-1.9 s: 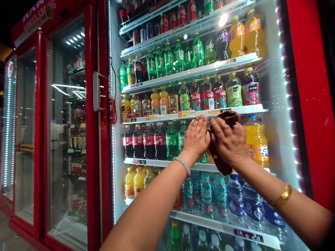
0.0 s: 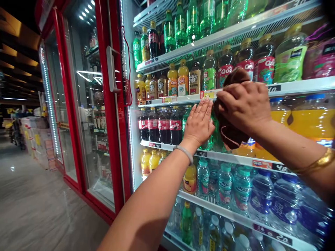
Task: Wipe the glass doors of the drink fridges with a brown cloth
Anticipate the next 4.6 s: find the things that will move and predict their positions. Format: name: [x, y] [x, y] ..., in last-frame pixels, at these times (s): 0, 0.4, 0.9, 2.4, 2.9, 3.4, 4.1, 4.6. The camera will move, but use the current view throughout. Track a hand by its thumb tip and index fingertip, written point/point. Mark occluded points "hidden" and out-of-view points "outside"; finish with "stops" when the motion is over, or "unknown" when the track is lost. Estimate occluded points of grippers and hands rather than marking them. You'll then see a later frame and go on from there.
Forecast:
brown cloth: [233, 112] [227, 127] [227, 120] [194, 113] [185, 105] [175, 111] [168, 108] [167, 108]
left hand: [210, 119]/[211, 102] [210, 118]/[211, 102] [212, 119]/[211, 101] [184, 121]/[178, 105] [206, 132]/[202, 111] unknown
right hand: [219, 108]/[218, 99] [214, 119]/[211, 113] [215, 114]/[208, 105] [182, 102]/[182, 97] [188, 93]/[188, 88] [172, 100]/[170, 106] [188, 113]/[179, 98] [179, 112]/[178, 98]

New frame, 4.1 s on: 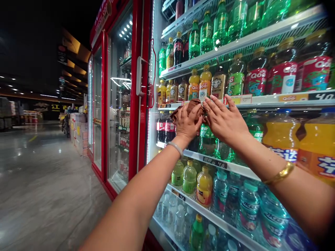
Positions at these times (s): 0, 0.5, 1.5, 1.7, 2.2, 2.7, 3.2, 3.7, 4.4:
brown cloth: [187, 112] [187, 111] [173, 109] [181, 120] [165, 113] [157, 113] [155, 124] [156, 130] [166, 138]
left hand: [201, 116]/[199, 106] [196, 118]/[197, 108] [178, 118]/[178, 111] [184, 122]/[182, 115] [170, 118]/[168, 112] [161, 118]/[159, 113] [157, 127]/[154, 121] [163, 134]/[161, 126] [171, 145]/[172, 139]
right hand: [209, 119]/[200, 102] [199, 116]/[199, 102] [192, 120]/[189, 106] [193, 121]/[187, 106] [175, 118]/[172, 108] [175, 121]/[168, 111] [175, 121]/[170, 112] [175, 122]/[168, 113] [176, 134]/[170, 124]

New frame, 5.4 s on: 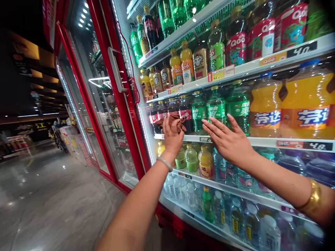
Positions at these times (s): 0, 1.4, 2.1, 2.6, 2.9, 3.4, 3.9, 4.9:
brown cloth: [175, 122] [224, 140] [243, 136] [310, 140] [304, 137] outside outside outside
left hand: [184, 132]/[186, 125] [232, 150]/[244, 139] [253, 146]/[258, 127] [291, 154]/[296, 129] [283, 155]/[286, 144] [277, 150]/[269, 126] [328, 168]/[306, 128] [327, 179]/[308, 137]
right hand: [214, 139]/[201, 126] [246, 141]/[244, 125] [287, 155]/[291, 135] [297, 162]/[313, 139] [286, 143]/[285, 128] [308, 131]/[306, 121] unknown

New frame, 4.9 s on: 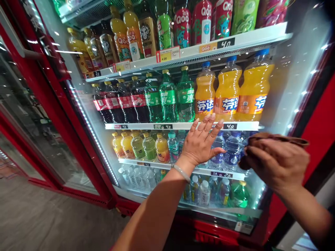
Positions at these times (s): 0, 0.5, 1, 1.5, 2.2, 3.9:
brown cloth: [270, 148] [262, 152] [249, 154] [236, 158] hidden [250, 155]
left hand: [227, 151]/[221, 121] [216, 139]/[218, 119] [215, 137]/[218, 118] [207, 142]/[207, 124] [202, 147]/[199, 130] [204, 160]/[205, 147]
right hand: [244, 152]/[245, 146] [247, 157]/[238, 154] [239, 159]/[226, 154] [223, 156]/[219, 152] unknown

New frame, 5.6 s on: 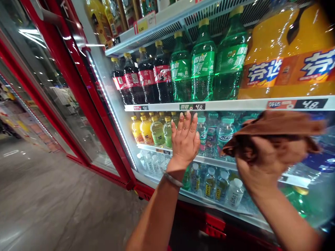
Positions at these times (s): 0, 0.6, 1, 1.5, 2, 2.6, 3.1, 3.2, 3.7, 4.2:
brown cloth: [275, 136] [205, 135] [209, 113] [203, 109] [183, 112] [156, 116] [147, 120] [149, 135] [142, 130] [134, 133]
left hand: [194, 133]/[195, 116] [188, 134]/[183, 114] [177, 130]/[172, 110] [173, 130]/[171, 112] [160, 129]/[158, 113] [147, 129]/[151, 116] [136, 132]/[134, 116] [133, 132]/[132, 116] [128, 133]/[132, 119] [120, 134]/[119, 123]
right hand: [232, 147]/[244, 138] [198, 149]/[191, 137] [193, 131]/[192, 116] [190, 131]/[188, 113] [177, 130]/[169, 121] [155, 130]/[146, 121] [148, 135]/[140, 127] [148, 143]/[140, 138] [138, 138]/[132, 133] [130, 137]/[123, 133]

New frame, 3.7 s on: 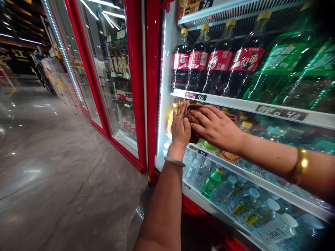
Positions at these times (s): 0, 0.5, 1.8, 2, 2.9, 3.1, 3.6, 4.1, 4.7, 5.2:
brown cloth: [204, 120] [190, 120] [173, 125] [179, 129] [207, 153] [191, 153] [233, 164] [242, 165] [283, 189] outside
left hand: [187, 118]/[189, 103] [172, 116]/[169, 103] unknown
right hand: [196, 127]/[188, 119] [184, 123]/[176, 117] [177, 143]/[169, 131] [198, 155]/[186, 144] [219, 165]/[220, 149] [226, 170]/[221, 154] [274, 189]/[270, 173] [281, 193]/[290, 179] [309, 204]/[329, 190] outside

